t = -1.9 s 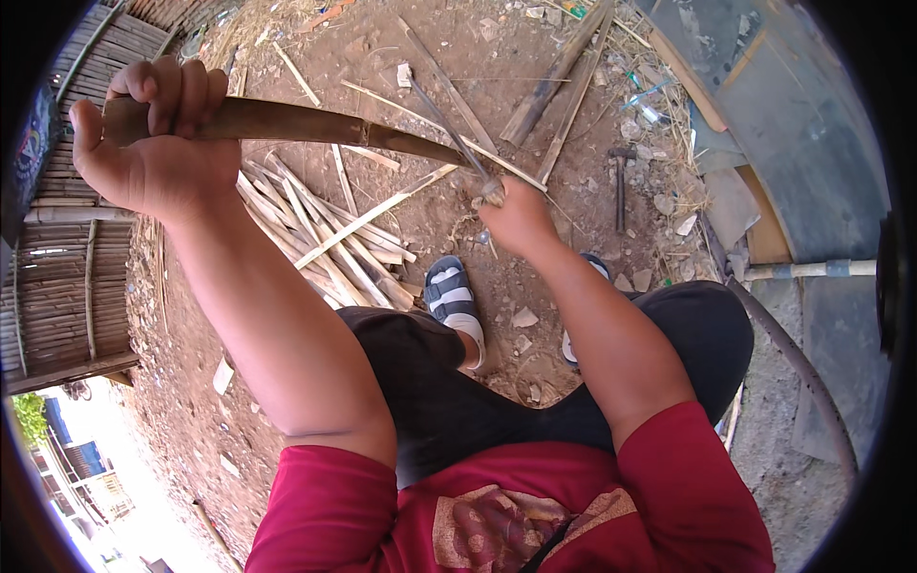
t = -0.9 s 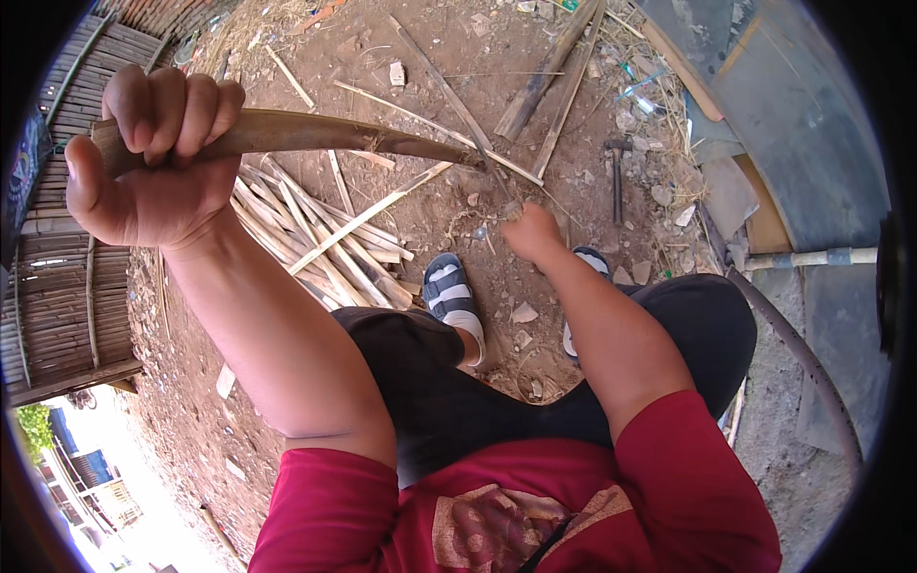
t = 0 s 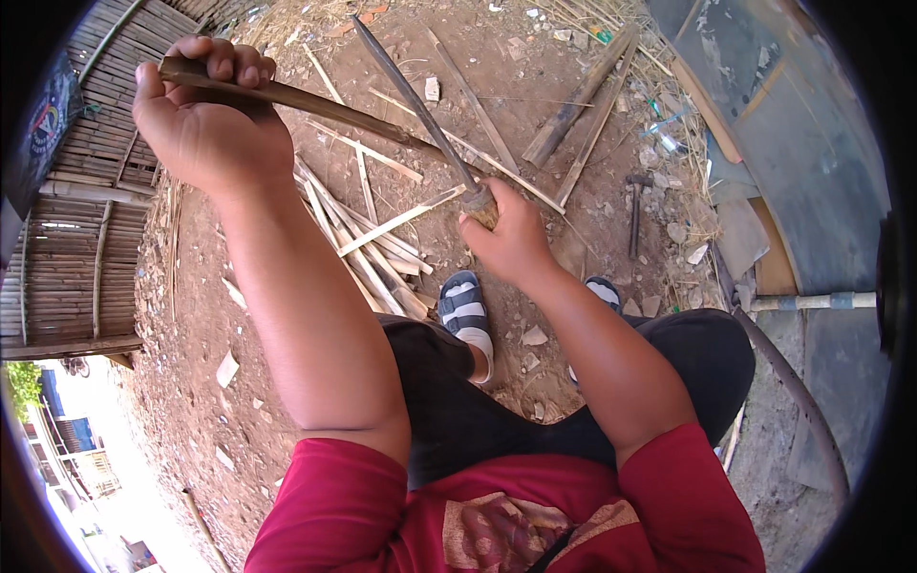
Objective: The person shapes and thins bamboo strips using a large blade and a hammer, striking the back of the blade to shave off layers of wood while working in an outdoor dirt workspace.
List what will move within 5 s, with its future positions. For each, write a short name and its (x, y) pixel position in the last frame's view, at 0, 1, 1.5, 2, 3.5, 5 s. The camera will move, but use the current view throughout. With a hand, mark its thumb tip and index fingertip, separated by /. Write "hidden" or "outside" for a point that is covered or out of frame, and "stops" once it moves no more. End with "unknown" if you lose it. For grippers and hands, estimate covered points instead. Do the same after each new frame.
wide brown bamboo strip: (384, 129) (411, 125) (418, 133) (393, 147) (370, 165) (372, 166)
machete with wooden handle: (434, 132) (481, 165) (479, 138) (474, 153) (402, 197) (443, 191)
left hand: (145, 80)/(201, 50) (195, 17)/(227, 26) (193, 20)/(231, 32) (134, 101)/(169, 84) (112, 153)/(154, 145) (122, 155)/(162, 159)
right hand: (466, 218)/(483, 196) (509, 247)/(525, 223) (502, 238)/(515, 212) (490, 236)/(503, 215) (440, 259)/(452, 230) (460, 251)/(474, 229)

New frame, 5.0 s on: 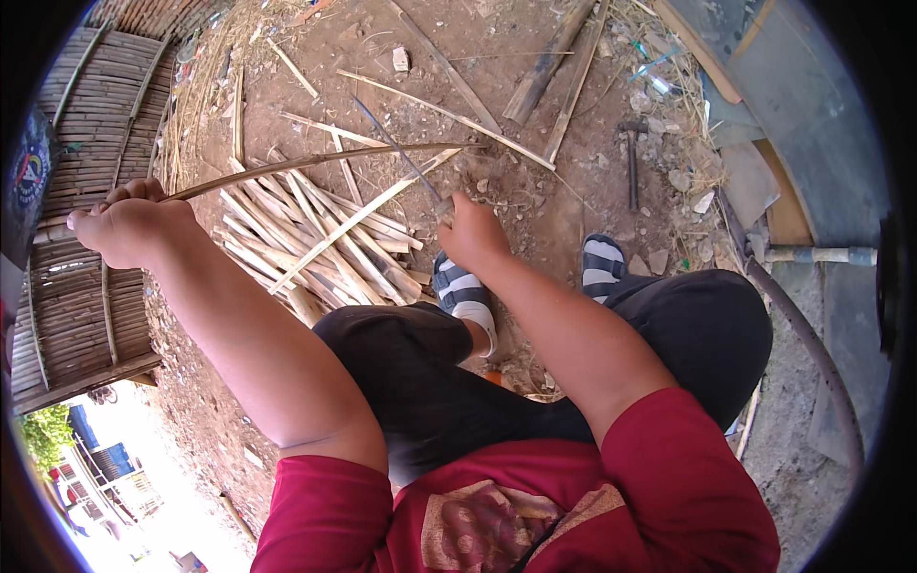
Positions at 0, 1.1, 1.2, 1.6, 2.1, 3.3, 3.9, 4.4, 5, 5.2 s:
wide brown bamboo strip: (318, 159) (318, 163) (307, 165) (320, 163) (313, 164) (307, 164) (322, 161) (289, 98) (448, 52) (451, 16)
machete with wooden handle: (413, 166) (361, 158) (332, 155) (380, 169) (403, 173) (373, 186) (446, 170) (476, 19) outside outside
left hand: (78, 218)/(112, 210) (85, 195)/(97, 191) (81, 192)/(95, 187) (83, 194)/(103, 189) (83, 189)/(94, 187) (86, 187)/(96, 188) (83, 189)/(107, 188) (36, 332)/(52, 323) (197, 303)/(134, 349) (372, 209)/(271, 136)
right hand: (439, 227)/(452, 200) (412, 222)/(422, 201) (391, 211)/(399, 189) (425, 232)/(435, 203) (442, 238)/(453, 211) (428, 236)/(437, 211) (474, 230)/(483, 210) (416, 64)/(433, 80) (534, 0)/outside outside

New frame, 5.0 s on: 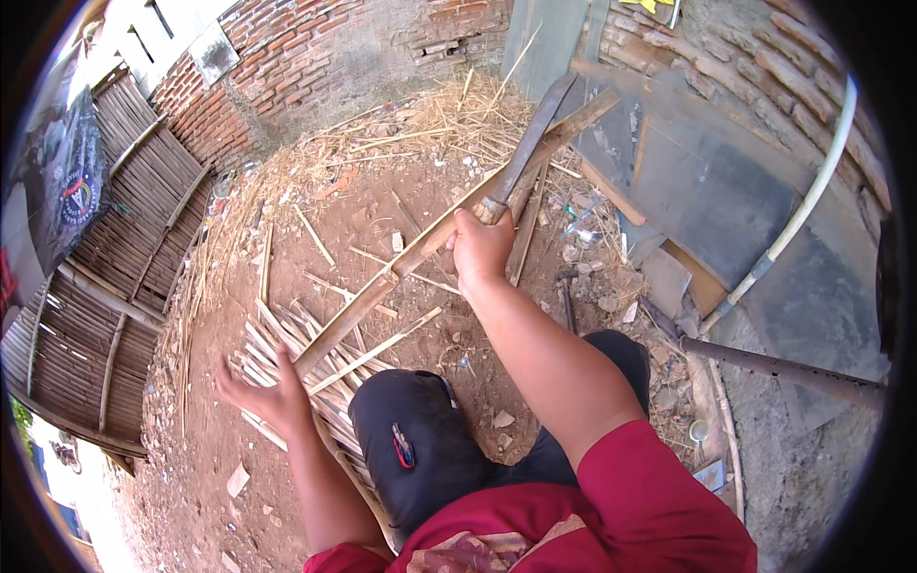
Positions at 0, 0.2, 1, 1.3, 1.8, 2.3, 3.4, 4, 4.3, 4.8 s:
wide brown bamboo strip: (427, 239) (427, 224) (421, 250) (421, 245) (436, 251) (436, 259) (437, 251) (430, 245) (430, 251) (429, 238)
machete with wooden handle: (520, 158) (497, 142) (433, 240) (488, 190) (489, 208) (472, 231) (486, 200) (452, 232) (511, 168) (457, 234)
left hand: (277, 347)/(218, 358) (391, 310)/(355, 265) (385, 306)/(365, 317) (384, 302)/(365, 312) (390, 309)/(377, 308) (392, 310)/(378, 311) (386, 311)/(372, 311) (385, 306)/(368, 309) (382, 313)/(366, 311) (380, 307)/(365, 302)
right hand: (461, 212)/(474, 203) (441, 206)/(454, 198) (501, 263)/(505, 247) (538, 227)/(545, 210) (536, 242)/(544, 226) (523, 260)/(526, 243) (529, 242)/(539, 228) (516, 255)/(520, 236) (535, 229)/(545, 213) (521, 254)/(524, 237)

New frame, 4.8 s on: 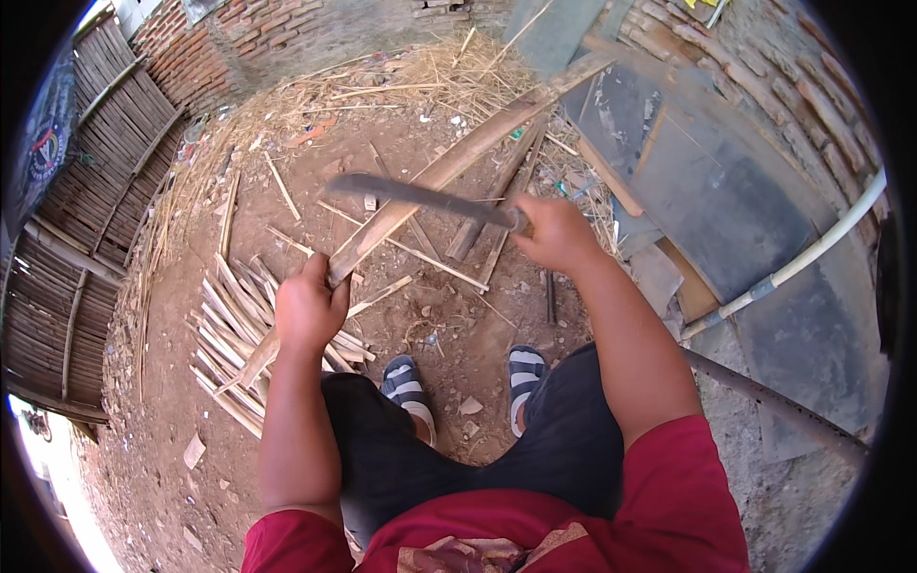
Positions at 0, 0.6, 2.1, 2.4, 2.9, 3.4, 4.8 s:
machete with wooden handle: (441, 202) (442, 195) (486, 156) (513, 140) (497, 154) (498, 150) (519, 146)
right hand: (515, 236)/(521, 216) (515, 233)/(519, 210) (534, 215)/(540, 200) (546, 203)/(556, 197) (547, 212)/(557, 203) (539, 214)/(546, 201) (555, 214)/(559, 197)

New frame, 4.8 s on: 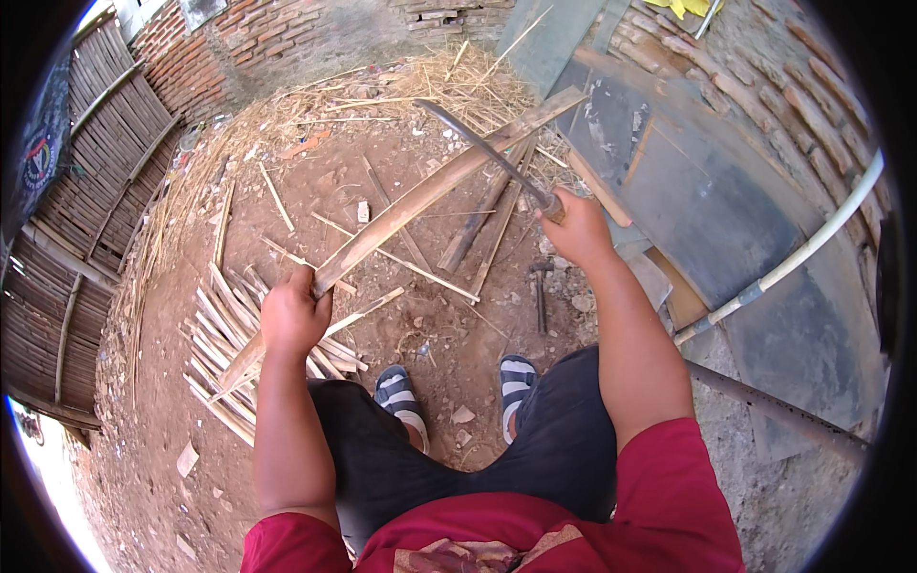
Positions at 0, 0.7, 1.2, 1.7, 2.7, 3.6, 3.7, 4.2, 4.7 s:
wide brown bamboo strip: (401, 212) (406, 216) (405, 189) (402, 187) (456, 193) (343, 205) (345, 204) (343, 203) (323, 202)
machete with wooden handle: (502, 160) (459, 199) (494, 162) (564, 128) (522, 121) (397, 110) (399, 99) (357, 95) (340, 120)
left hand: (325, 293)/(307, 289) (323, 297)/(309, 287) (309, 292)/(296, 286) (312, 287)/(298, 283) (405, 246)/(376, 205) (354, 236)/(344, 238) (350, 234)/(340, 235) (347, 234)/(337, 231) (329, 225)/(305, 218)
right hand: (537, 225)/(540, 208) (528, 229)/(535, 219) (546, 222)/(550, 202) (567, 198)/(581, 199) (448, 158)/(475, 158) (379, 174)/(406, 168) (396, 167)/(432, 141) (395, 164)/(430, 83) (381, 180)/(394, 96)

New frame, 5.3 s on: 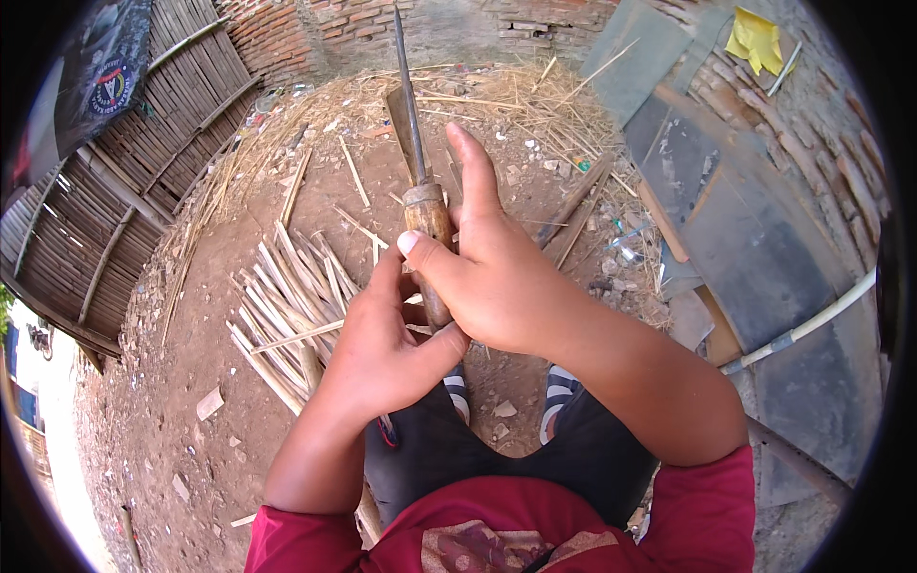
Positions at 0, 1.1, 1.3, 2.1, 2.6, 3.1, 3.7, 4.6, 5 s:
wide brown bamboo strip: (405, 143) (426, 217) (427, 220) (422, 230) (412, 232) (451, 181) (442, 231) stops
machete with wooden handle: (415, 143) (363, 160) (351, 155) (239, 143) (212, 114) (347, 121) (373, 128) (381, 133) (381, 141)
dark metal hammer: (594, 311) (594, 311) (594, 311) (594, 311) (597, 307) (620, 304) (703, 36) (608, 15) (557, 32)
left hand: (463, 324)/(420, 245) (339, 285)/(308, 242) (317, 273)/(307, 248) (189, 251)/(215, 238) (167, 253)/(190, 238) (273, 196)/(296, 211) (313, 195)/(310, 233) (318, 200)/(334, 221) (318, 199)/(339, 224)
right hand: (418, 238)/(461, 141) (391, 177)/(412, 171) (389, 176)/(409, 170) (596, 356)/(601, 342) (582, 353)/(583, 344) (629, 313)/(623, 325) (739, 107)/(709, 114) (638, 75)/(618, 78) (630, 96)/(617, 93)

